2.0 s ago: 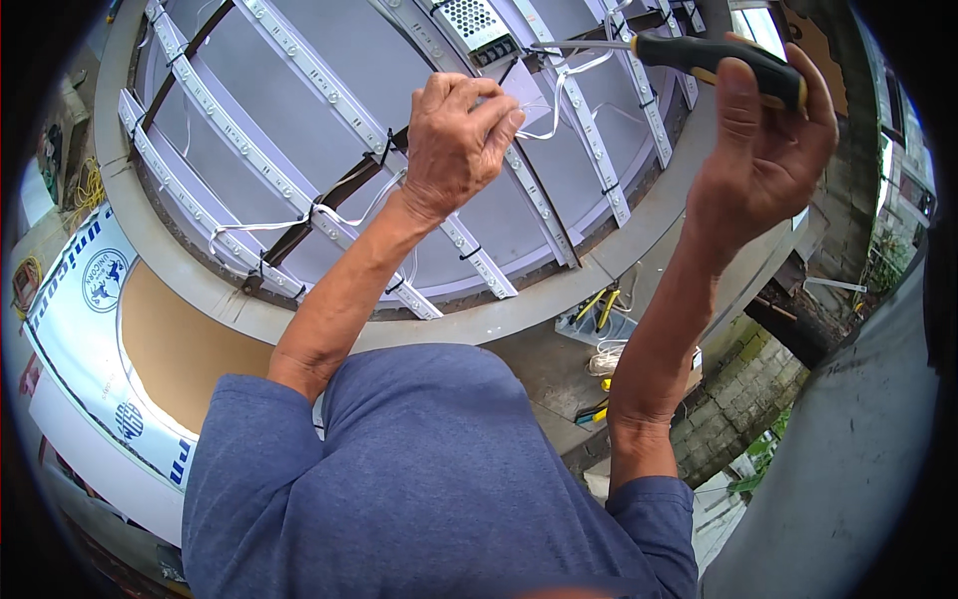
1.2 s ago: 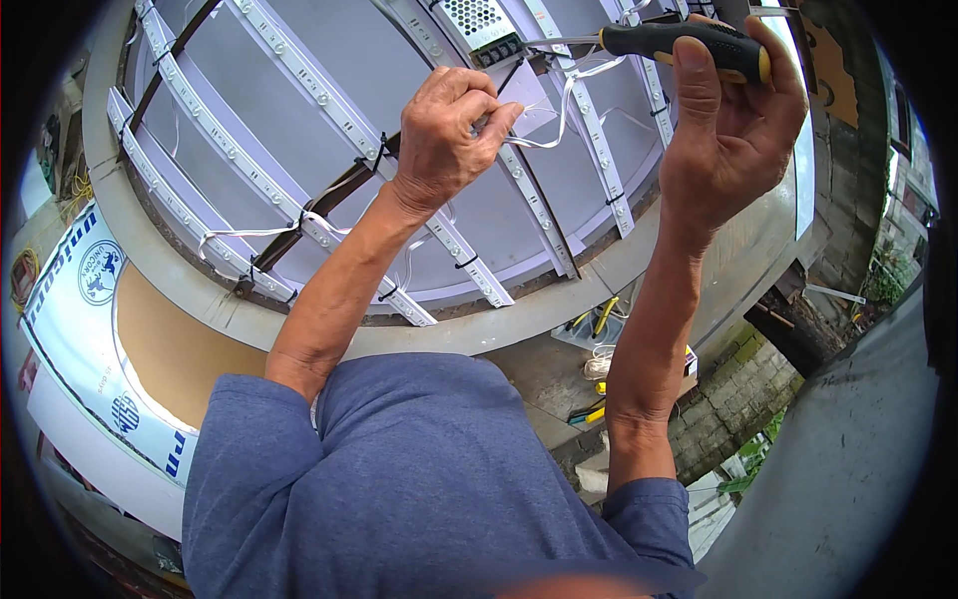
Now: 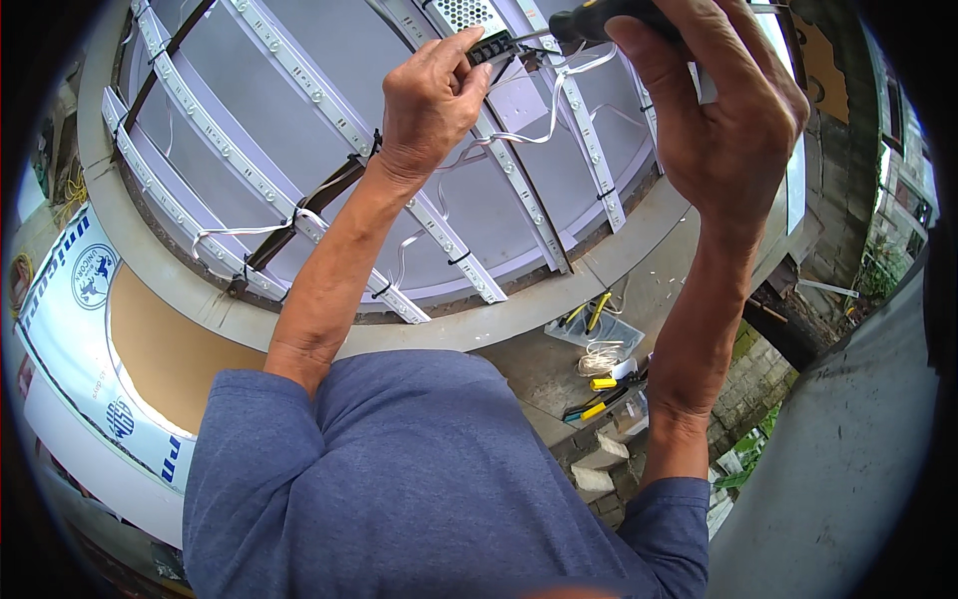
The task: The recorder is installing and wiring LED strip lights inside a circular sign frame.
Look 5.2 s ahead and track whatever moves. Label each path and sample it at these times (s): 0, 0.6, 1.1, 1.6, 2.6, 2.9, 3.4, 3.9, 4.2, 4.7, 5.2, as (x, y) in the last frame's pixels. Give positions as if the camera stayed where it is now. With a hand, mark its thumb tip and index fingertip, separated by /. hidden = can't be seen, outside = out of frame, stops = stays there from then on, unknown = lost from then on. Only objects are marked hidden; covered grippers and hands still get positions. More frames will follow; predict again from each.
black and yellow screwdriver: (599, 19) (584, 3) outside outside (596, 2) (601, 4) (626, 9) (611, 9) (607, 10) (576, 21) (583, 19)
left hand: (487, 72)/(486, 31) (495, 16)/outside (577, 25)/(583, 7) (592, 25)/(593, 7) (597, 30)/(594, 6) (597, 29)/(595, 6) (598, 45)/(618, 22) (588, 43)/(612, 26) (578, 46)/(608, 32) (563, 52)/(589, 39) (571, 50)/(601, 34)

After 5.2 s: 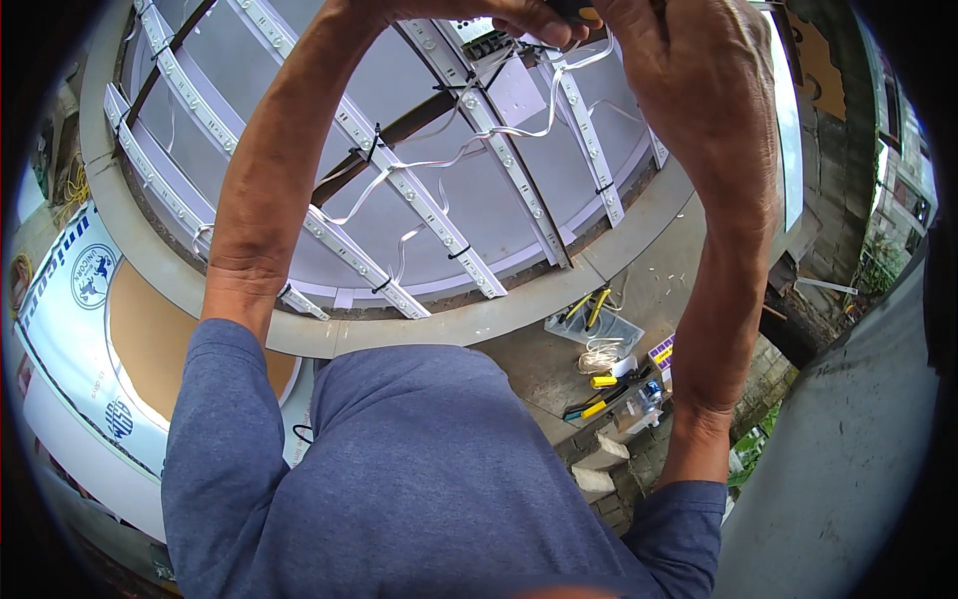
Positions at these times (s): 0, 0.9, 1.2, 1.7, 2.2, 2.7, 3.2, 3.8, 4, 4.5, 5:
black and yellow screwdriver: (576, 9) (571, 2) (576, 4) (592, 7) (583, 5) (578, 3) outside (578, 6) (582, 9) (542, 8) (542, 7)
left hand: (566, 40)/(595, 25) (572, 23)/outside (563, 20)/outside (574, 16)/outside (574, 17)/outside (562, 18)/outside (540, 9)/outside (570, 28)/(584, 13) (575, 27)/(589, 19) (528, 14)/(554, 10) (543, 31)/outside

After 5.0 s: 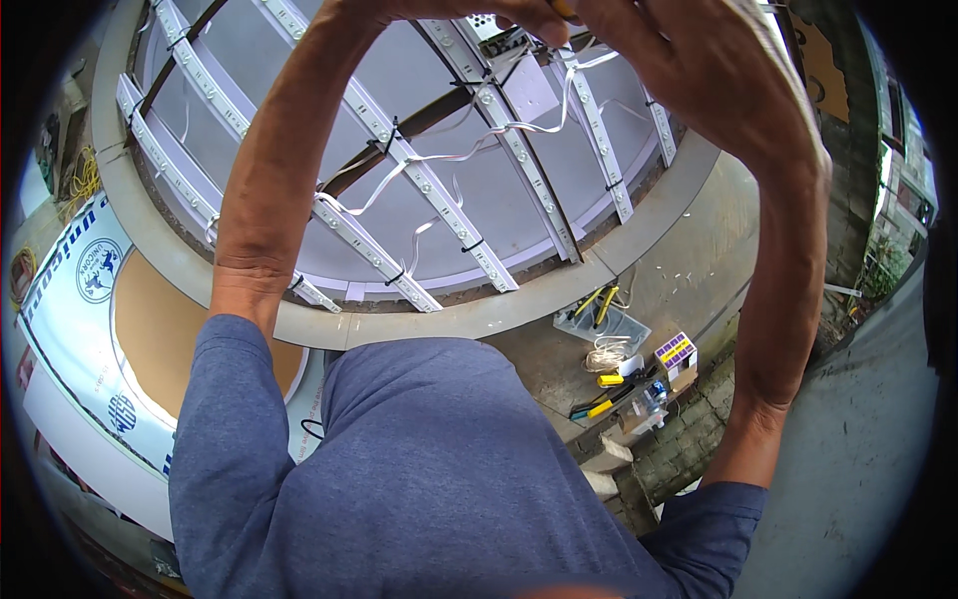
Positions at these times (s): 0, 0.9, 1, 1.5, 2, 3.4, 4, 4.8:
black and yellow screwdriver: (564, 7) (590, 7) (597, 6) (591, 11) (591, 12) (561, 6) (565, 4) (667, 234)
left hand: (565, 30)/outside (598, 24)/outside (592, 23)/(621, 2) (567, 25)/(602, 14) (571, 24)/(600, 15) (551, 39)/(576, 5) (557, 30)/outside (484, 82)/(473, 70)
right hand: outside outside outside outside outside outside outside (662, 255)/(664, 253)

